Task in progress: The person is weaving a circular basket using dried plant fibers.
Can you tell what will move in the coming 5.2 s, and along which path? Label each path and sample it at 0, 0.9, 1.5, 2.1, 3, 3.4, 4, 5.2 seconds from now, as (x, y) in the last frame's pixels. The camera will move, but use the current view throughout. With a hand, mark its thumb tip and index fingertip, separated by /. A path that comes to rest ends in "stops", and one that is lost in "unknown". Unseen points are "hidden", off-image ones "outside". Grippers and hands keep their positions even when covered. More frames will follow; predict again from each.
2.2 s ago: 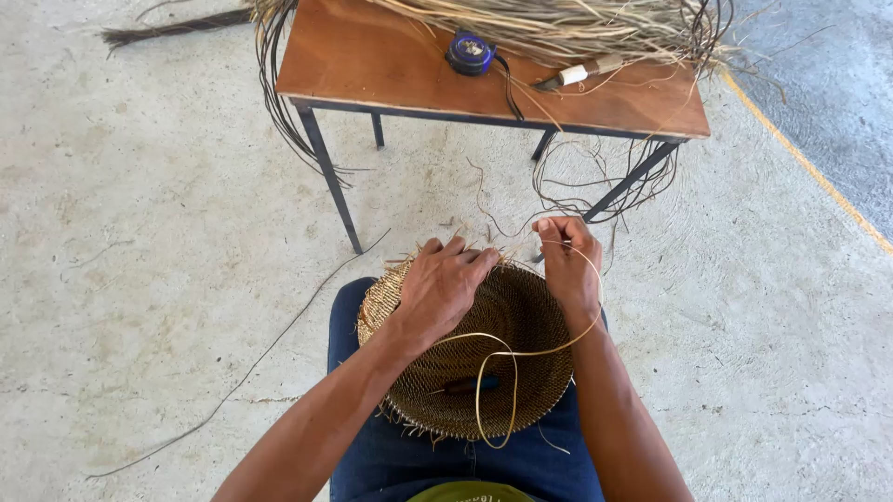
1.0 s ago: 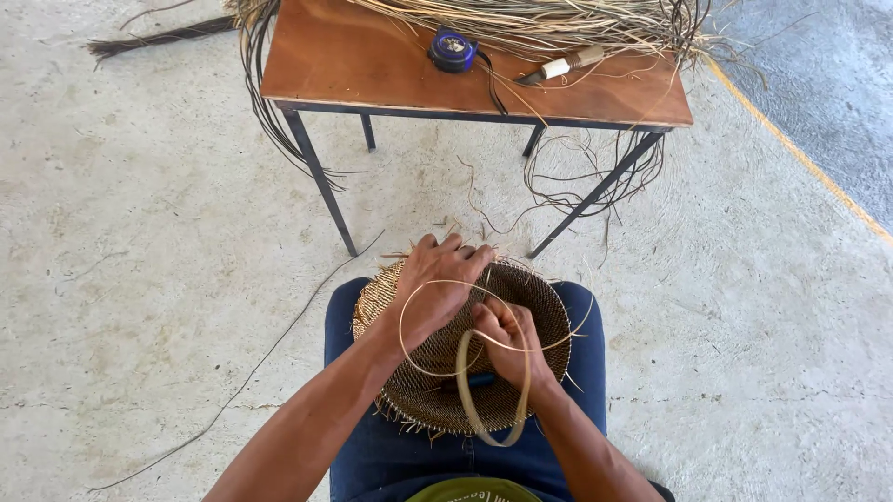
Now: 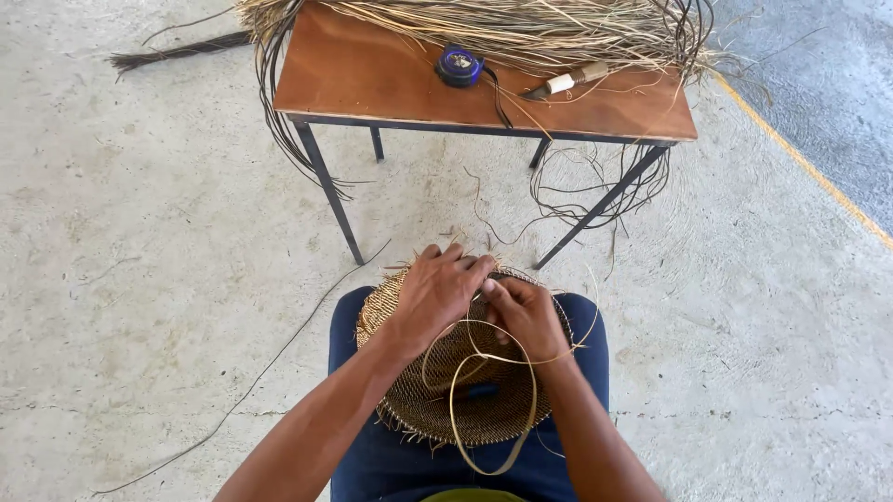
pale weaving fiber strand: (477, 356) (486, 363) (485, 315) (570, 285) (552, 293) (510, 362) (537, 338) (499, 381)
right hand: (489, 284)/(480, 298) (495, 288)/(498, 312) (511, 258)/(511, 246) (524, 240)/(520, 237) (523, 259)/(522, 239) (498, 281)/(501, 263) (593, 357)/(599, 340) (513, 251)/(512, 246)

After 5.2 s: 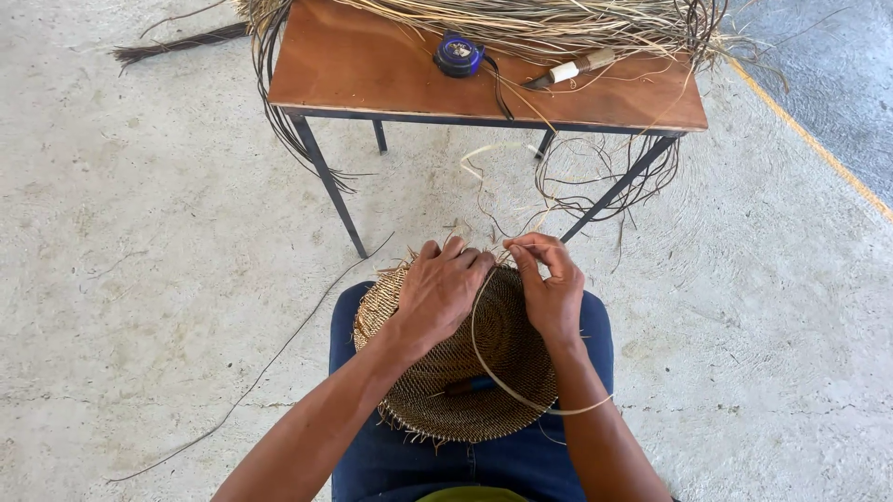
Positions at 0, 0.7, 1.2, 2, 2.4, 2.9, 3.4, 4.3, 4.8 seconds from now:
pale weaving fiber strand: (500, 382) (511, 338) (518, 317) (554, 329) (555, 337) (539, 335) (556, 319) (577, 343) (526, 272)
left hand: (476, 280)/(487, 261) (472, 279)/(482, 260) (483, 284)/(495, 266) (469, 270)/(479, 261) (471, 270)/(488, 259) (469, 272)/(490, 253) (467, 281)/(483, 257) (472, 266)/(485, 256) (467, 265)/(485, 250)
right hand: (514, 249)/(514, 244) (517, 252)/(520, 236) (519, 278)/(520, 267) (585, 333)/(577, 332) (610, 358)/(624, 353) (578, 311)/(566, 298) (518, 307)/(508, 299) (688, 421)/(672, 414) (559, 313)/(550, 312)

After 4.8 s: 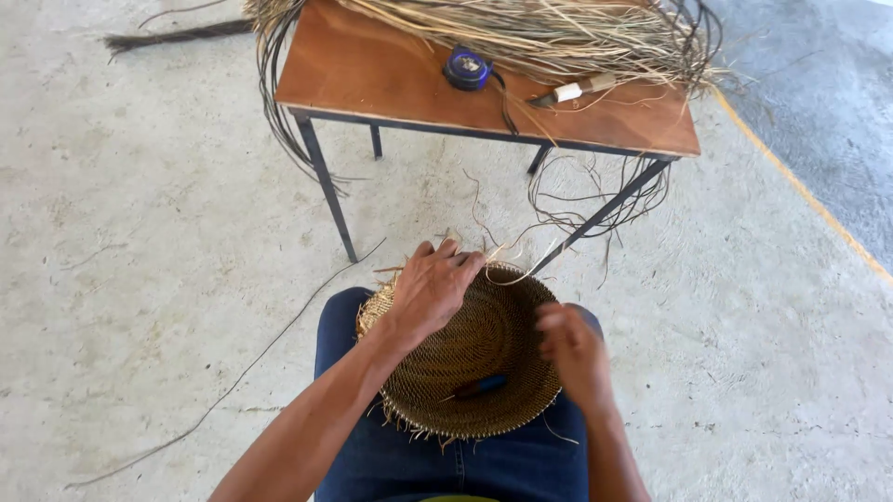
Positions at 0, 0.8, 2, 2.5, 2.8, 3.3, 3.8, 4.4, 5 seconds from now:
pale weaving fiber strand: (519, 279) (485, 344) (509, 300) (519, 238) (543, 265) (545, 258) (525, 235) (497, 319) (477, 353)
knife with white-taped handle: (571, 91) (557, 90) (522, 255) (585, 253) (634, 218) (574, 99) (582, 99) stops
left hand: (462, 270)/(480, 256) (489, 275)/(479, 263) (483, 273)/(479, 261) (483, 272)/(478, 257) (481, 277)/(477, 249) (454, 272)/(469, 254) (452, 274)/(468, 254) (457, 260)/(469, 256) (459, 258)/(472, 248)
right hand: (550, 320)/(541, 318) (579, 89)/(562, 83) (514, 266)/(501, 234) (582, 260)/(574, 235) (610, 236)/(598, 211) (569, 104)/(577, 73) (480, 294)/(485, 275) (531, 386)/(530, 385) unknown

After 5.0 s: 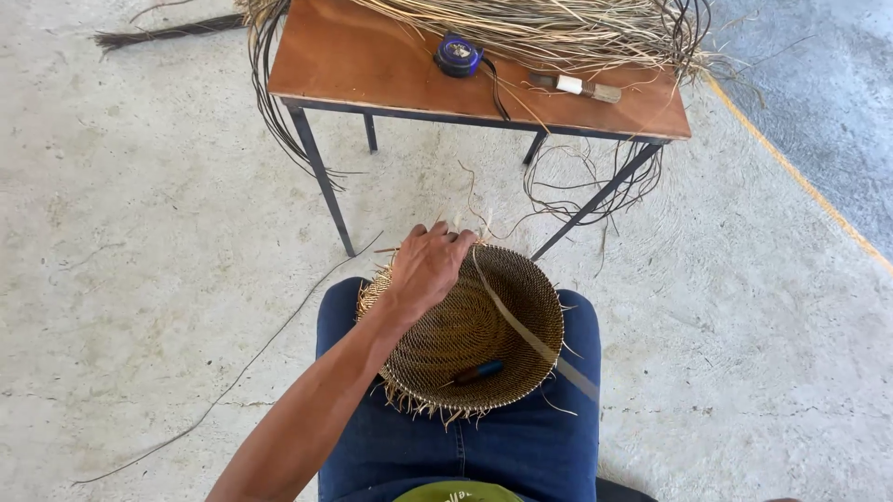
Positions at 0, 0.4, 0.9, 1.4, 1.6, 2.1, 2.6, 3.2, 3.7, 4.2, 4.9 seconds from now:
pale weaving fiber strand: (472, 336) (465, 352) (507, 327) (489, 330) (484, 320) (474, 314) (461, 294) hidden hidden (534, 324) (527, 299)
left hand: (454, 247)/(466, 236) (451, 253)/(475, 211) (452, 252)/(480, 211) (451, 259)/(466, 237) (449, 254)/(463, 236) (453, 252)/(469, 239) (455, 250)/(479, 231) (453, 243)/(483, 226) (456, 246)/(471, 237) (455, 253)/(473, 241) (473, 257)/(467, 252)

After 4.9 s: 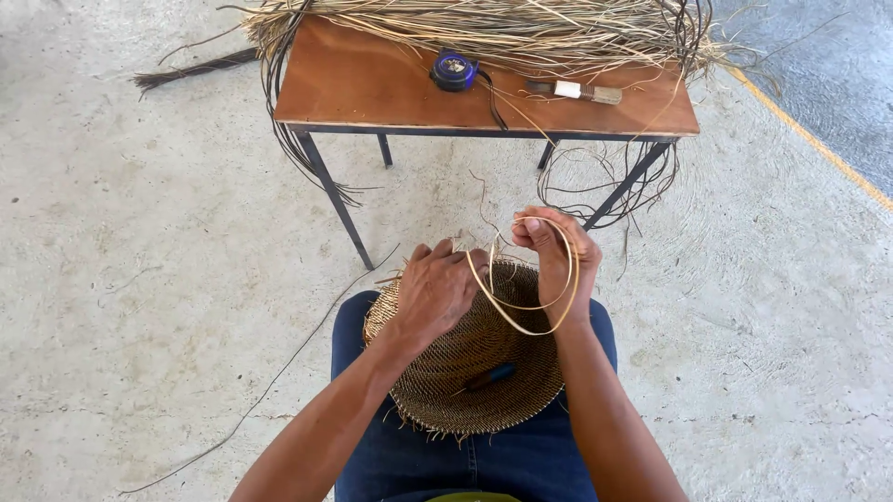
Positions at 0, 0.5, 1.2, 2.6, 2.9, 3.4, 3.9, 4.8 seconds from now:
pale weaving fiber strand: (537, 314) (543, 303) (531, 285) (530, 269) (529, 282) (564, 256) (529, 289) (529, 240)
left hand: (482, 271)/(476, 265) (478, 264)/(473, 266) (466, 273)/(476, 237) (469, 272)/(472, 253) (469, 270)/(472, 254) (466, 273)/(470, 254) stops
right hand: (530, 222)/(528, 210) (525, 231)/(520, 217) (497, 246)/(494, 240) (485, 255)/(482, 252) (490, 260)/(486, 252) (580, 245)/(586, 237) (557, 311)/(563, 293) (481, 283)/(481, 271)

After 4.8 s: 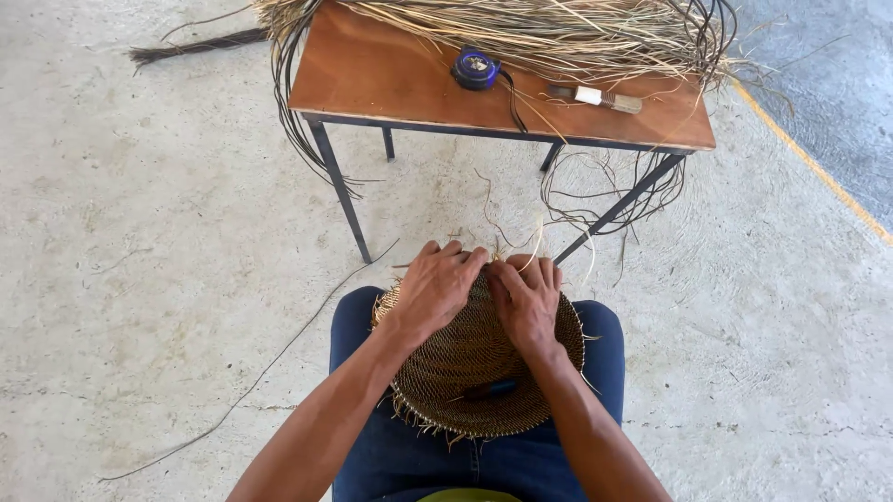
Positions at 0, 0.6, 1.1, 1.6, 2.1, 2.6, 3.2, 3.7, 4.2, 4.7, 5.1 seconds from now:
pale weaving fiber strand: (540, 237) (551, 384) (534, 373) (521, 364) (526, 358) (514, 370) (513, 373) (543, 312) (514, 339) (518, 318) (505, 220)
left hand: (468, 271)/(478, 252) (471, 255)/(484, 247) (470, 254)/(487, 245) (469, 279)/(479, 266) (475, 279)/(483, 263) (476, 277)/(482, 262) (471, 278)/(481, 260) (469, 259)/(473, 252) (478, 262)/(493, 252) (472, 265)/(498, 249) (479, 272)/(504, 250)
right hand: (490, 278)/(491, 266) outside unknown

